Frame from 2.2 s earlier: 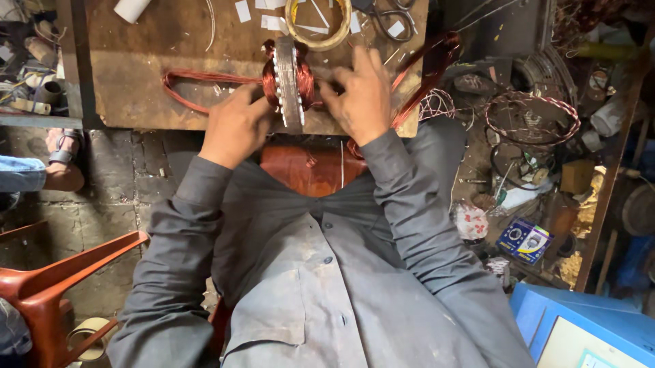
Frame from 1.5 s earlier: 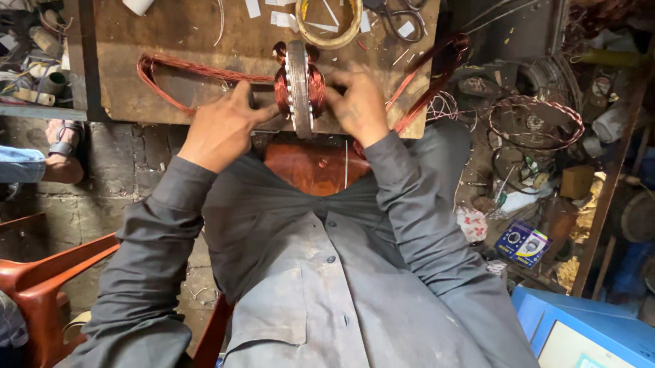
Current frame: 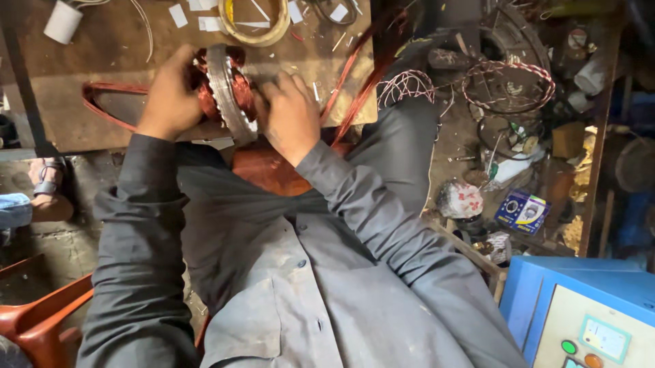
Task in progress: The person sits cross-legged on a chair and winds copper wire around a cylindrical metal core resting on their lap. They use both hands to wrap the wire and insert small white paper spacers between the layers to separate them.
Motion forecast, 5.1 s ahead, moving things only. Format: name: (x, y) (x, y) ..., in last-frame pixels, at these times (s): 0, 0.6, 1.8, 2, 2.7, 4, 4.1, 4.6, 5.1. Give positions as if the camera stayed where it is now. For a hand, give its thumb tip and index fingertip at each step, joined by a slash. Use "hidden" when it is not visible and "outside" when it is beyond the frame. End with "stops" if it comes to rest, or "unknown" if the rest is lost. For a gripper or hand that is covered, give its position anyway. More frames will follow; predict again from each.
metal stator core with copper windings: (227, 92) (230, 87) (259, 94) (259, 94) (252, 91) (226, 75) (225, 72) (227, 67) (227, 73)
copper wire coil loop: (111, 100) (103, 100) (133, 97) (136, 110) (215, 143) (221, 121) stops
left hand: (222, 85)/(210, 68) (207, 104)/(185, 83) (195, 148)/(183, 119) (211, 137)/(217, 112) (189, 98)/(204, 87) (209, 92)/(211, 70) (208, 90)/(214, 64) (221, 76)/(211, 60) (218, 77)/(217, 62)
right hand: (257, 97)/(263, 94) (268, 108)/(266, 85) (256, 133)/(244, 101) (253, 129)/(242, 100) (257, 124)/(241, 93) (250, 84)/(239, 51) (248, 86)/(239, 55) (257, 76)/(257, 64) (250, 78)/(251, 60)

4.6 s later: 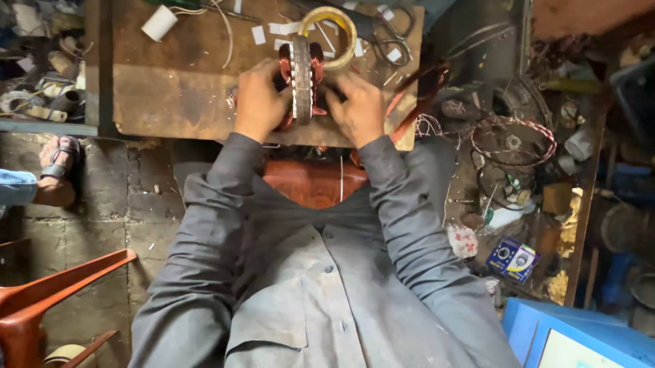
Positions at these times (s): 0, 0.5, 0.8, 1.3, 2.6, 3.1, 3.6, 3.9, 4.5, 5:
metal stator core with copper windings: (301, 79) (298, 84) (297, 76) (290, 83) (296, 79) (299, 81) (295, 91) (298, 95) (291, 95) (296, 98)
copper wire coil loop: (286, 119) (282, 123) (284, 118) (276, 124) (277, 122) (275, 122) (273, 131) stops
left hand: (292, 86)/(287, 71) (288, 87)/(290, 74) (294, 87)/(288, 75) (292, 86)/(282, 70) (284, 87)/(277, 75) (292, 79)/(284, 42) (291, 83)/(294, 52) (285, 91)/(294, 54) (291, 88)/(295, 52) (295, 90)/(299, 48)

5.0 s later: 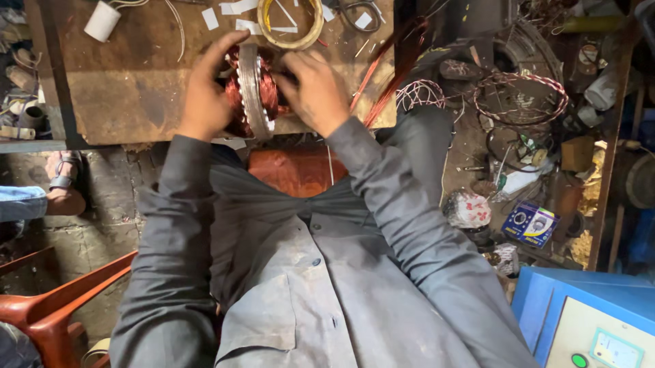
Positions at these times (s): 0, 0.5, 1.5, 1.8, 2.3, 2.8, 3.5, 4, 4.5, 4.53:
metal stator core with copper windings: (252, 91) (255, 99) (253, 95) (252, 101) (254, 99) (255, 104) (251, 101) (253, 101) (265, 101) (265, 102)
copper wire coil loop: (235, 127) (278, 85) (200, 88) (197, 88) (202, 85) (196, 93) (196, 90) (196, 86) stops
left hand: (250, 81)/(242, 34) (254, 115)/(252, 90) (233, 126)/(230, 118) (234, 125)/(241, 105) (241, 124)/(245, 97) (236, 129)/(234, 108) (236, 132)/(238, 103) (229, 133)/(230, 129) (227, 129)/(237, 119) (226, 128)/(237, 118)
right hand: (277, 81)/(281, 61) (289, 119)/(283, 100) (302, 115)/(287, 101) (288, 120)/(284, 106) (284, 121)/(282, 102) (286, 124)/(280, 111) (281, 120)/(278, 110) (283, 121)/(282, 109) (293, 122)/(289, 109) (292, 122)/(288, 110)

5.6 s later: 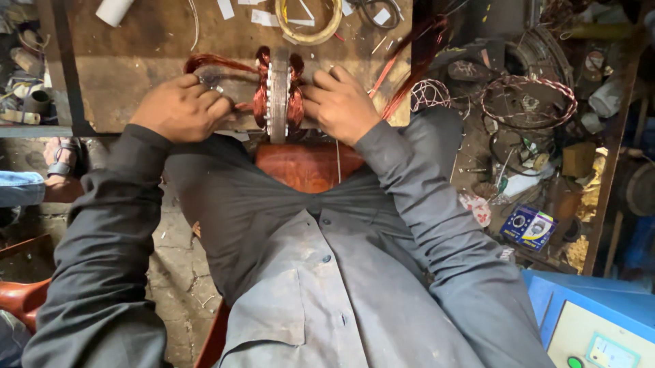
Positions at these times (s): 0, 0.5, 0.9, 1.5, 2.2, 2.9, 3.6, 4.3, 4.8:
metal stator core with copper windings: (278, 96) (289, 97) (289, 93) (285, 95) (288, 87) (286, 46) (289, 46) (289, 72) (280, 85)
copper wire coil loop: (210, 65) (212, 72) (214, 71) (213, 83) (245, 91) (255, 55) hidden hidden hidden
left hand: (223, 112)/(216, 106) (224, 124)/(219, 112) (222, 127)/(212, 112) (224, 136)/(221, 109) (256, 102)/(182, 52) (275, 63)/outside (269, 61)/(258, 47) (263, 71)/(258, 53) (265, 76)/(258, 43)
right hand: (314, 112)/(300, 100) (303, 134)/(291, 107) (290, 138)/(280, 105) (288, 137)/(279, 102) (287, 136)/(279, 97) (307, 61)/(298, 53) (313, 56)/(306, 62) (310, 81)/(307, 73) (302, 92)/(299, 76)

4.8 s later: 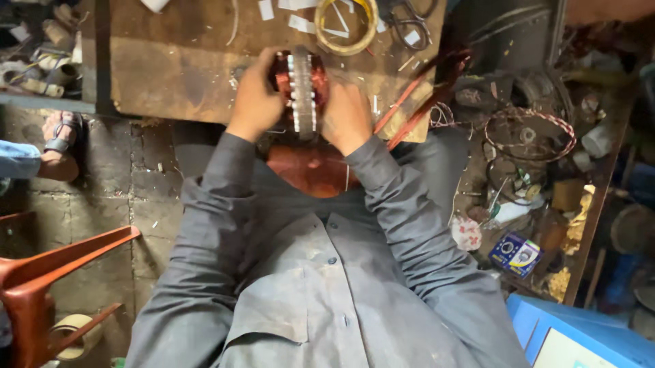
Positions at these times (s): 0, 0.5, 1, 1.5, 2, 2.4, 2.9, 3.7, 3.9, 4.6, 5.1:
metal stator core with copper windings: (302, 91) (284, 91) (297, 81) (296, 84) (305, 93) (306, 97) (304, 92) (313, 81) (303, 79) (294, 82) (295, 82)
left hand: (289, 81)/(288, 51) (291, 90)/(286, 53) (282, 86)/(287, 46) (283, 86)/(272, 65) (288, 88)/(281, 74) (286, 99)/(292, 81) (287, 90)/(284, 80) (297, 85)/(292, 76) (296, 85)/(289, 73) (279, 90)/(274, 72) (289, 86)/(284, 74)
right hand: (321, 100)/(320, 85) (310, 93)/(323, 77) (324, 87)/(325, 62) (322, 86)/(322, 74) (335, 101)/(329, 70) (334, 100)/(325, 70) (322, 100)/(321, 80) (336, 87)/(335, 72) (328, 87)/(328, 70) (326, 95)/(327, 84) (323, 93)/(326, 83)

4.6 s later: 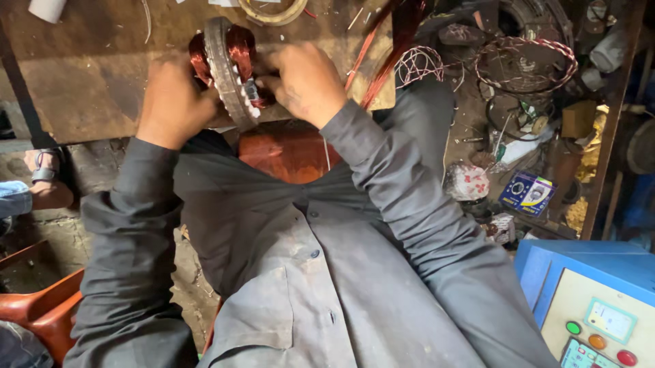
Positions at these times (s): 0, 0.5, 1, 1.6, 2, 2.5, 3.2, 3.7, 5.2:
metal stator core with copper windings: (226, 72) (228, 71) (230, 61) (232, 67) (237, 72) (247, 75) (247, 77) (239, 82) (230, 80)
left hand: (216, 84)/(204, 64) (224, 78)/(215, 64) (224, 77)/(214, 56) (223, 76)/(214, 52) (227, 80)/(210, 51) (221, 80)/(205, 26) (218, 80)/(203, 25) (221, 84)/(207, 60) (219, 87)/(212, 64)
right hand: (264, 81)/(262, 66) (264, 77)/(264, 65) (269, 69)/(267, 46) (244, 84)/(243, 47) (276, 88)/(266, 64) (264, 76)/(263, 64) (272, 85)/(263, 74) (266, 92)/(259, 57) (256, 89)/(258, 62)

